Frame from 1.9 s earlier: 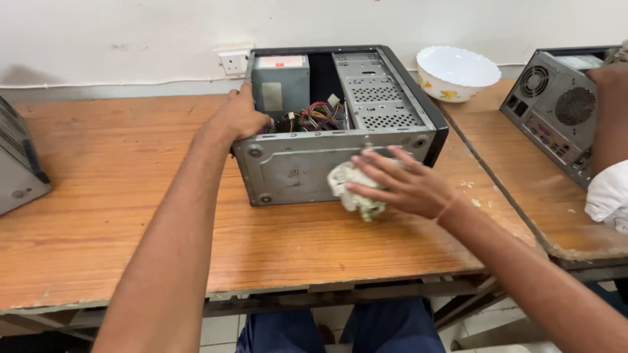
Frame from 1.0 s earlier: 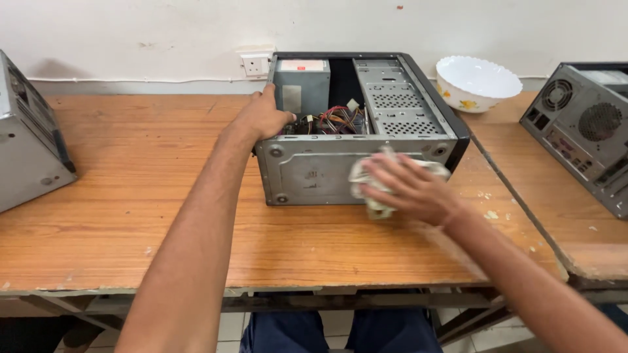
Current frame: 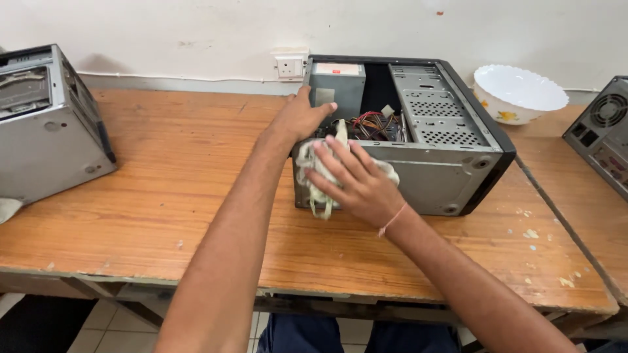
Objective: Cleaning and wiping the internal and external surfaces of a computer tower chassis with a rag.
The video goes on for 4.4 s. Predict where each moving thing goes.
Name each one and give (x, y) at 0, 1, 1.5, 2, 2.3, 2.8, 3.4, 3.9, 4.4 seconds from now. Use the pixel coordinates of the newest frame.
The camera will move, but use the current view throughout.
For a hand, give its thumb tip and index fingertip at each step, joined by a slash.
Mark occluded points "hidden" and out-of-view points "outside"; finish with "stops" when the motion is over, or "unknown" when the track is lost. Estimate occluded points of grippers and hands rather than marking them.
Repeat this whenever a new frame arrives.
crumpled off-white rag: (332, 171) (468, 177) (419, 210) (401, 178) (392, 182) (384, 174) (368, 167) (399, 187) (446, 176)
left hand: (332, 110)/(303, 90) (315, 112)/(297, 99) (420, 221)/(433, 169) (429, 181)/(424, 153) (410, 188)/(412, 159) (392, 163)/(401, 138) (382, 154)/(382, 113) (399, 106)/(409, 86) (348, 120)/(327, 137)
right hand: (327, 179)/(305, 168) (441, 191)/(480, 161) (406, 208)/(409, 176) (451, 117)/(454, 126) (447, 120)/(451, 132) (441, 108)/(444, 122) (441, 107)/(448, 126) (388, 162)/(404, 106) (437, 162)/(442, 127)

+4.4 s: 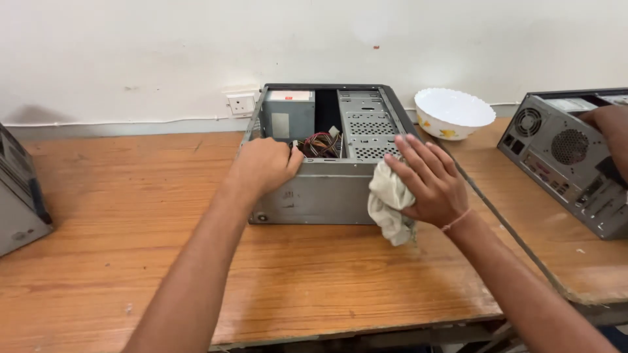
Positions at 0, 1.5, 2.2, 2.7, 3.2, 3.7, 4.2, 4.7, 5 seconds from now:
crumpled off-white rag: (391, 199) (275, 228) (339, 215) (398, 211) (403, 214) (388, 189) (370, 213) (309, 207) (284, 187)
left hand: (296, 150)/(279, 168) (304, 133)/(300, 142) (298, 128)/(295, 144) (304, 133)/(290, 143) (301, 136)/(290, 145) (300, 139)/(288, 149) (298, 138)/(289, 144) (280, 139)/(251, 115) (282, 160)/(252, 115)
right hand: (383, 186)/(382, 153) (280, 230)/(276, 226) (338, 231)/(334, 222) (391, 219)/(387, 212) (400, 220)/(392, 214) (376, 192)/(375, 189) (364, 221)/(355, 212) (307, 215)/(302, 207) (276, 197)/(277, 190)

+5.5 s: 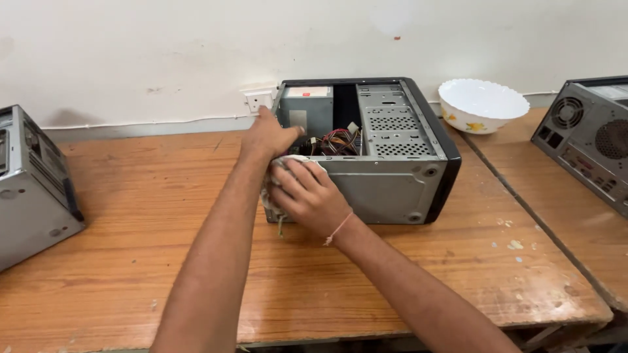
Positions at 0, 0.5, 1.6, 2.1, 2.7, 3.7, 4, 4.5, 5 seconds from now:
crumpled off-white rag: (279, 186) (327, 180) (387, 204) (395, 162) (335, 155) (373, 154) (363, 151) (338, 145) (381, 153)
left hand: (300, 131)/(257, 107) (309, 124)/(293, 111) (326, 139)/(309, 135) (396, 184)/(403, 128) (330, 160)/(335, 123) (375, 161)/(370, 137) (368, 160)/(361, 142) (345, 145)/(328, 139) (372, 132)/(383, 101)
right hand: (276, 196)/(271, 189) (325, 192)/(316, 180) (385, 197)/(394, 190) (409, 151)/(396, 129) (418, 118)/(424, 126) (415, 118)/(421, 127) (415, 117)/(419, 126) (414, 117)/(419, 129) (362, 171)/(389, 123)

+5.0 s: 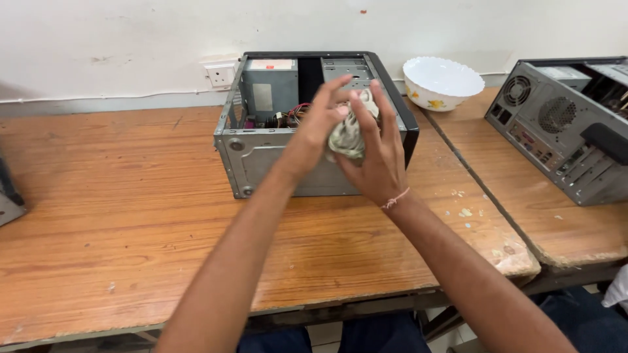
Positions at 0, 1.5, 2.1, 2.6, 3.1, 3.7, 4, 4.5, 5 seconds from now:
crumpled off-white rag: (350, 129) (373, 187) (375, 167) (376, 161) (365, 171) (353, 159) (325, 146) (282, 150) (331, 159)
left hand: (342, 108)/(353, 78) (283, 116)/(271, 134) (282, 117)/(271, 132) (280, 116)/(270, 133) (281, 117)/(269, 133) (289, 134)/(276, 127) (337, 195)/(317, 122) (287, 157)/(279, 128) (337, 156)/(332, 135)
right hand: (331, 148)/(358, 98) (376, 186)/(368, 168) (376, 175)/(365, 155) (373, 168)/(367, 147) (365, 180)/(357, 160) (353, 171)/(353, 140) (325, 170)/(328, 116) (350, 118)/(354, 69) (357, 115)/(359, 112)

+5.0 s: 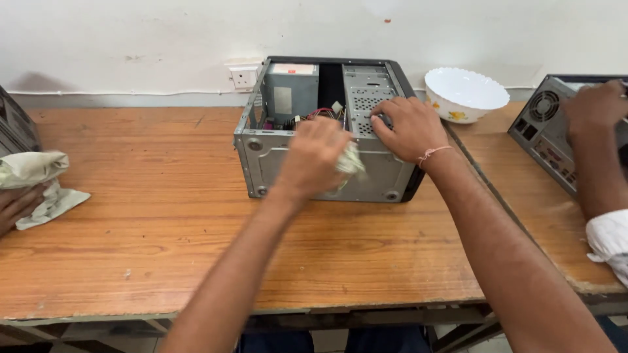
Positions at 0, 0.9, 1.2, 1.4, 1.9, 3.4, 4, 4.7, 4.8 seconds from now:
crumpled off-white rag: (345, 162) (351, 159) (270, 149) (311, 157) (294, 205) (384, 198) (395, 168) (348, 170) (340, 187)
left hand: (352, 159)/(348, 138) (350, 161)/(351, 136) (274, 139)/(262, 124) (319, 161)/(309, 135) (303, 210)/(305, 196) (331, 180)/(332, 111) (341, 131)/(310, 151) (294, 122)/(273, 97) (294, 116)/(258, 87)
right hand: (374, 120)/(375, 116) (371, 119)/(377, 116) (370, 114)/(379, 115) (371, 116)/(378, 114) (373, 119)/(377, 120) (390, 214)/(374, 194) (392, 180)/(389, 160) (354, 187)/(333, 172) (349, 205)/(322, 192)

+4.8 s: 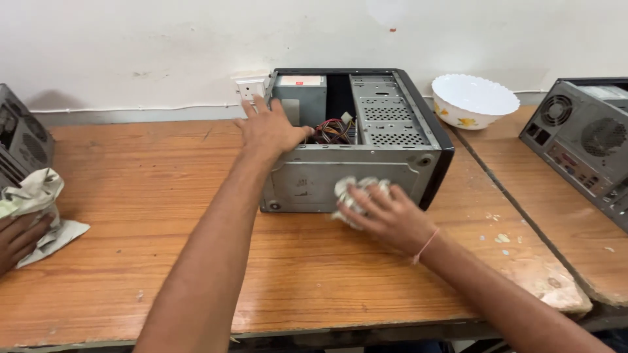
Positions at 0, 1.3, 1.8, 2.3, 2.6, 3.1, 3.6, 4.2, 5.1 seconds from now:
crumpled off-white rag: (357, 199) (279, 192) (349, 212) (391, 214) (419, 171) (422, 172) (390, 180) (317, 200) (399, 190)
left hand: (308, 128)/(271, 99) (285, 126)/(284, 120) (292, 126)/(278, 123) (292, 121)/(279, 122) (291, 120)/(278, 122) (290, 120)/(278, 121) (288, 119)/(275, 118) (289, 120)/(271, 114) (291, 120)/(277, 118)
right hand: (366, 217)/(339, 204) (284, 215)/(270, 205) (360, 225)/(334, 218) (405, 227)/(380, 216) (423, 183)/(411, 167) (425, 182)/(408, 172) (390, 198)/(374, 186) (323, 226)/(306, 216) (397, 206)/(389, 191)

